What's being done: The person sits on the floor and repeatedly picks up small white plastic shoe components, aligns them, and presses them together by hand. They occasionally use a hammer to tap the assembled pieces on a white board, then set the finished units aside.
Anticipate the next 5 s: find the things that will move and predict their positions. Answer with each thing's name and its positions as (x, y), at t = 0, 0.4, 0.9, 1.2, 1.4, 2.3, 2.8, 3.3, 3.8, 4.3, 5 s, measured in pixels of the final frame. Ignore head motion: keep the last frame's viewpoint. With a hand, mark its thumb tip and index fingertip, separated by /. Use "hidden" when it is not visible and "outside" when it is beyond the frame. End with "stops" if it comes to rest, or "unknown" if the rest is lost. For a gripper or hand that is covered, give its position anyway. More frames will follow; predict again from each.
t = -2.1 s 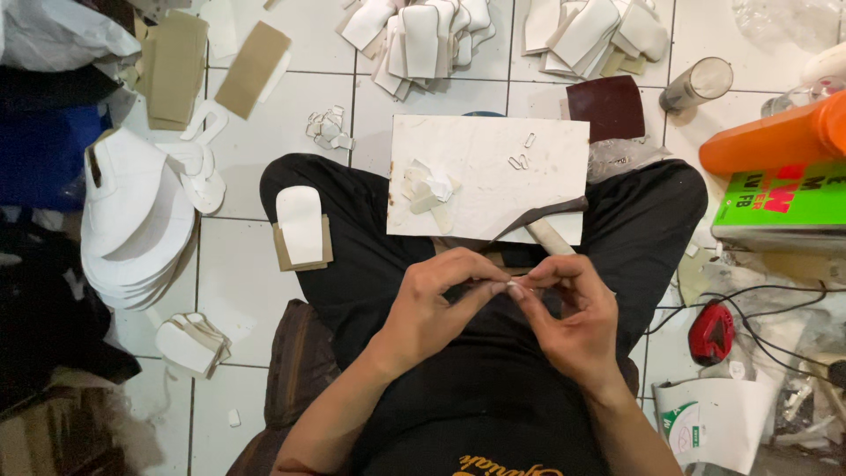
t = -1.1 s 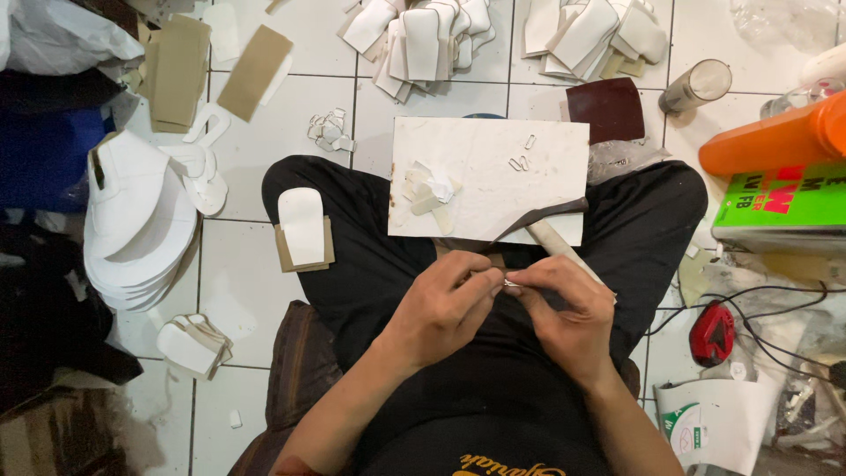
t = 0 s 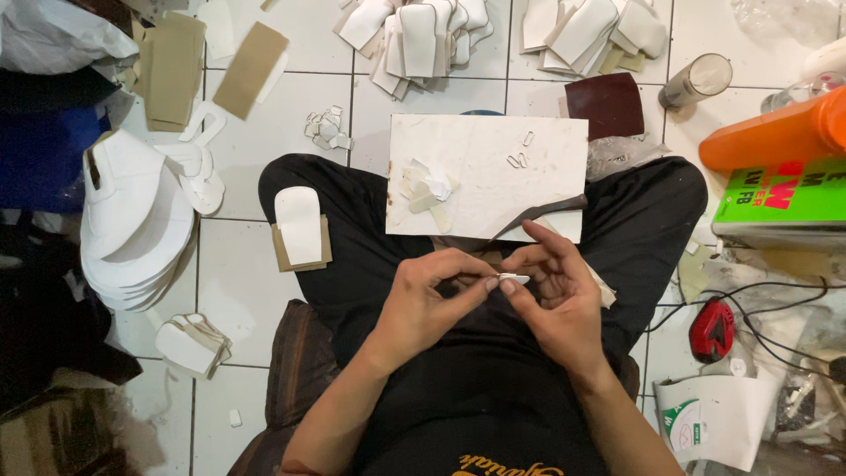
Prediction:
hammer with wrapped handle: (545, 226) (545, 226) (545, 226) (545, 226) (545, 226) (545, 226) (544, 228) (531, 216) (510, 208) stops
small white folding tab: (514, 278) (514, 280) (509, 263) (512, 261) (510, 264) (504, 264) (492, 201) (496, 198) (490, 195) stops
left hand: (494, 281)/(497, 275) (489, 282)/(500, 277) (490, 264)/(490, 260) (494, 266)/(497, 258) (494, 269)/(494, 263) (487, 262)/(492, 256) (486, 204)/(486, 202) (484, 208)/(486, 194) stops
right hand: (501, 282)/(527, 226) (505, 284)/(527, 246) (512, 271)/(520, 223) (508, 270)/(517, 240) (499, 271)/(505, 245) (492, 273)/(502, 260) (530, 261)/(563, 220) (537, 233)/(529, 245) (511, 196)/(503, 227) (504, 216)/(500, 209) (516, 217)/(514, 232)

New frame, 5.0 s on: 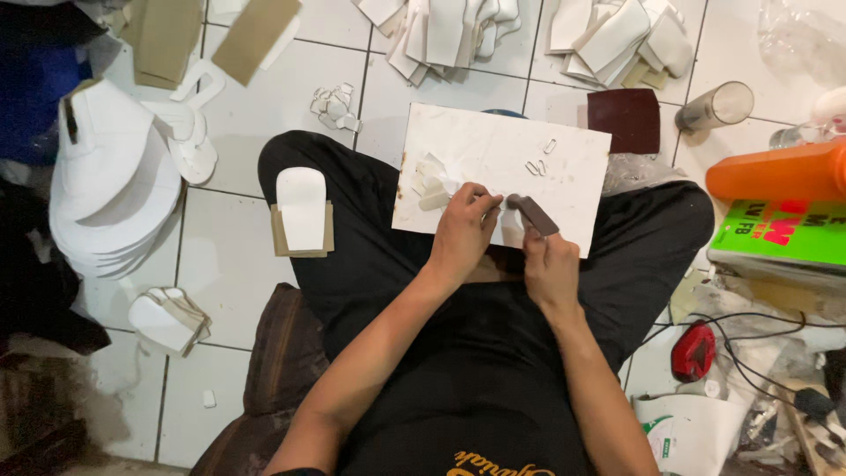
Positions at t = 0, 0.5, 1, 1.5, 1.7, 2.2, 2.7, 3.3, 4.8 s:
hammer with wrapped handle: (534, 225) (550, 221) (562, 241) (556, 239) stops
small white folding tab: (504, 205) (506, 202) (501, 236) (513, 267) (492, 265) (343, 119) (324, 111) hidden hidden
small metal loop: (550, 147) (550, 147) (550, 147) (550, 147) (550, 147) (550, 147) (550, 147) (546, 146) (451, 189)
left hand: (496, 210)/(500, 203) (497, 215)/(501, 190) (492, 240)/(494, 243) (479, 268)/(489, 231) (494, 268)/(489, 255) (339, 111)/(344, 103) (315, 103)/(312, 106) (441, 164)/(454, 157) (452, 157)/(451, 134)
right hand: (534, 229)/(528, 243) (537, 239)/(540, 255) (547, 255)/(580, 242) (529, 258)/(526, 267) (509, 266)/(504, 276) (494, 267)/(488, 268) (514, 251)/(514, 252) (551, 143)/(548, 140) (454, 217)/(448, 205)

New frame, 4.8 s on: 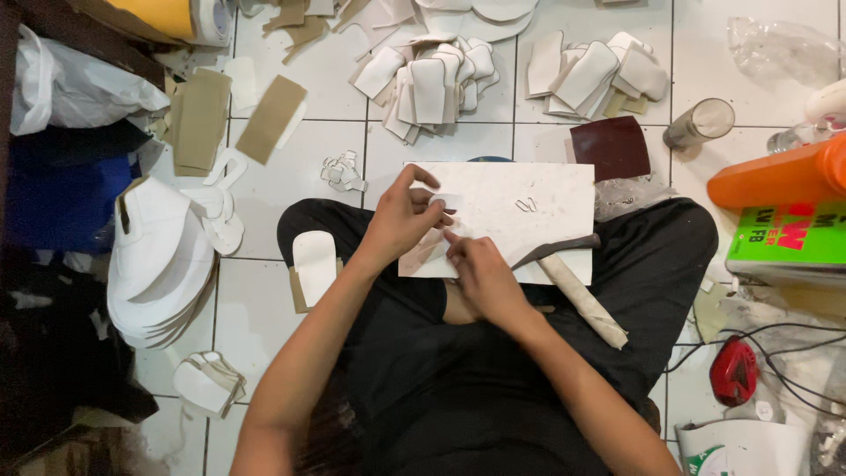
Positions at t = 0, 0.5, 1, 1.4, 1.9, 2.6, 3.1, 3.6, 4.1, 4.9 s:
small white folding tab: (447, 204) (475, 258) (490, 291) (505, 309) (528, 326) (534, 330) (527, 347) (549, 327) (540, 338) (532, 342)
small metal loop: (448, 234) (514, 259) (530, 286) (537, 298) (537, 325) (524, 326) (532, 332) (535, 325) (522, 334) (515, 341)
left hand: (441, 207)/(438, 187) (474, 260)/(475, 247) (489, 294)/(493, 285) (511, 320)/(509, 285) (526, 333)/(530, 327) (526, 343)/(536, 331) (522, 329)/(530, 332) (531, 334)/(536, 315) (518, 337)/(517, 338) (515, 349)/(518, 342)
right hand: (452, 259)/(447, 249) (523, 251)/(524, 239) (537, 294)/(543, 278) (544, 315)/(549, 296) (549, 331)/(548, 318) (531, 341)/(536, 327) (555, 347)/(531, 342) (542, 331)/(549, 322) (534, 344)/(551, 322) (536, 352)/(560, 352)

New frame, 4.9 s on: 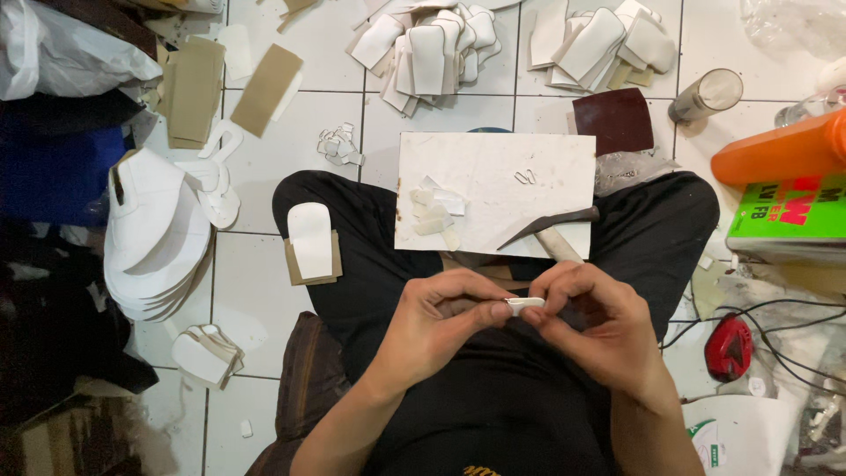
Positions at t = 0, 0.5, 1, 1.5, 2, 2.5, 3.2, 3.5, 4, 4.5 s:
small white folding tab: (525, 304) (521, 293) (515, 285) (518, 296) (523, 301) (522, 309) (516, 303) (519, 300) (515, 304) (513, 307)
right hand: (529, 315)/(553, 314) (522, 310)/(531, 300) (516, 317)/(537, 290) (519, 309)/(529, 312) (516, 319)/(531, 317) (515, 323)/(528, 324) (515, 314)/(516, 290) (515, 307)/(532, 257) (506, 315)/(534, 242) (499, 317)/(513, 265)

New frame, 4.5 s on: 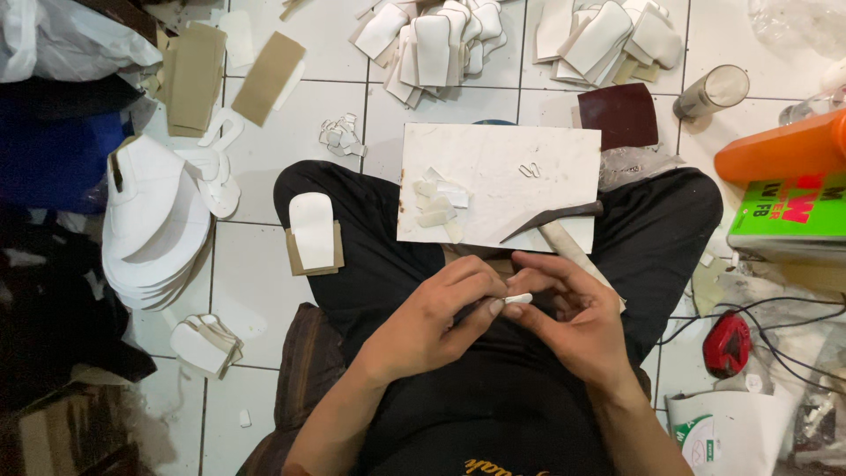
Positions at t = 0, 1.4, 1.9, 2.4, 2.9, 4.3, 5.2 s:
hammer with wrapped handle: (558, 238) (566, 236) (594, 227) (561, 220) (555, 214) (558, 227) (565, 235)
small white folding tab: (518, 299) (517, 229) (536, 203) (529, 204) (527, 206) (523, 207) (491, 203)
left hand: (501, 298)/(505, 305) (512, 227)/(509, 225) (527, 201)/(522, 207) (520, 209)/(520, 204) (521, 211)/(521, 206) (517, 213)/(517, 207) (486, 204)/(489, 201)
right hand: (504, 310)/(518, 257) (550, 253)/(577, 204) (590, 238)/(575, 242) (560, 224)/(559, 243) (551, 220)/(552, 240) (547, 245)/(550, 255) (558, 249)/(578, 236)

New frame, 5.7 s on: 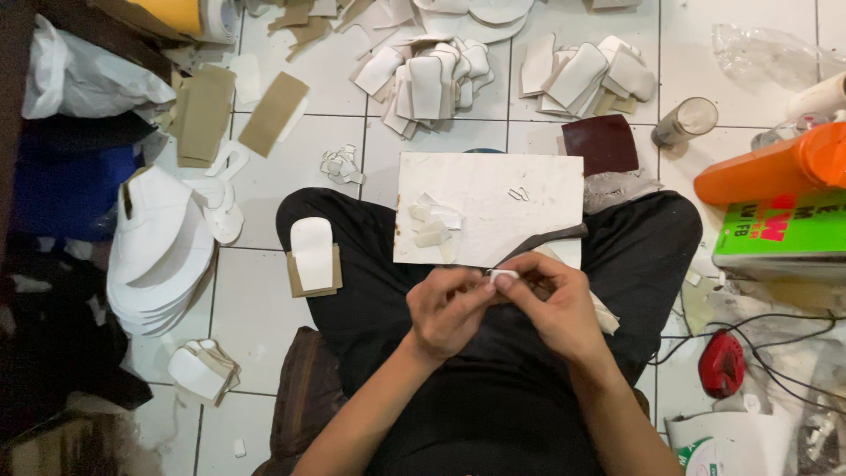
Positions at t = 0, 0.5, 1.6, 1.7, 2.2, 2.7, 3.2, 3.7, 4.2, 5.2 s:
small white folding tab: (504, 275) (508, 292) (421, 241) (354, 174) (335, 161) hidden hidden hidden hidden hidden
small white folding tab: hidden hidden hidden hidden hidden hidden (433, 240) (463, 251) (515, 279) (510, 301)
small metal loop: (490, 275) (495, 292) hidden hidden hidden hidden hidden hidden hidden hidden
small metal loop: (524, 193) (524, 193) (524, 193) (524, 193) (524, 193) (523, 195) (525, 196) (534, 237) (529, 274) (525, 299)
left hand: (492, 280)/(500, 281) (493, 294)/(494, 290) (418, 244)/(423, 234) (351, 185)/(362, 172) (330, 162)/(320, 160) (420, 240)/(422, 222) (431, 247)/(426, 241) (468, 258)/(475, 241) (517, 278)/(515, 269) (516, 307)/(524, 285)
right hand: (495, 279)/(496, 270) (494, 299)/(497, 288) (470, 291)/(469, 259) (500, 270)/(500, 251) (529, 203)/(532, 196) (525, 198)/(532, 197) (525, 202)/(532, 199) (540, 244)/(543, 232) (541, 280)/(545, 269) (526, 313)/(530, 297)

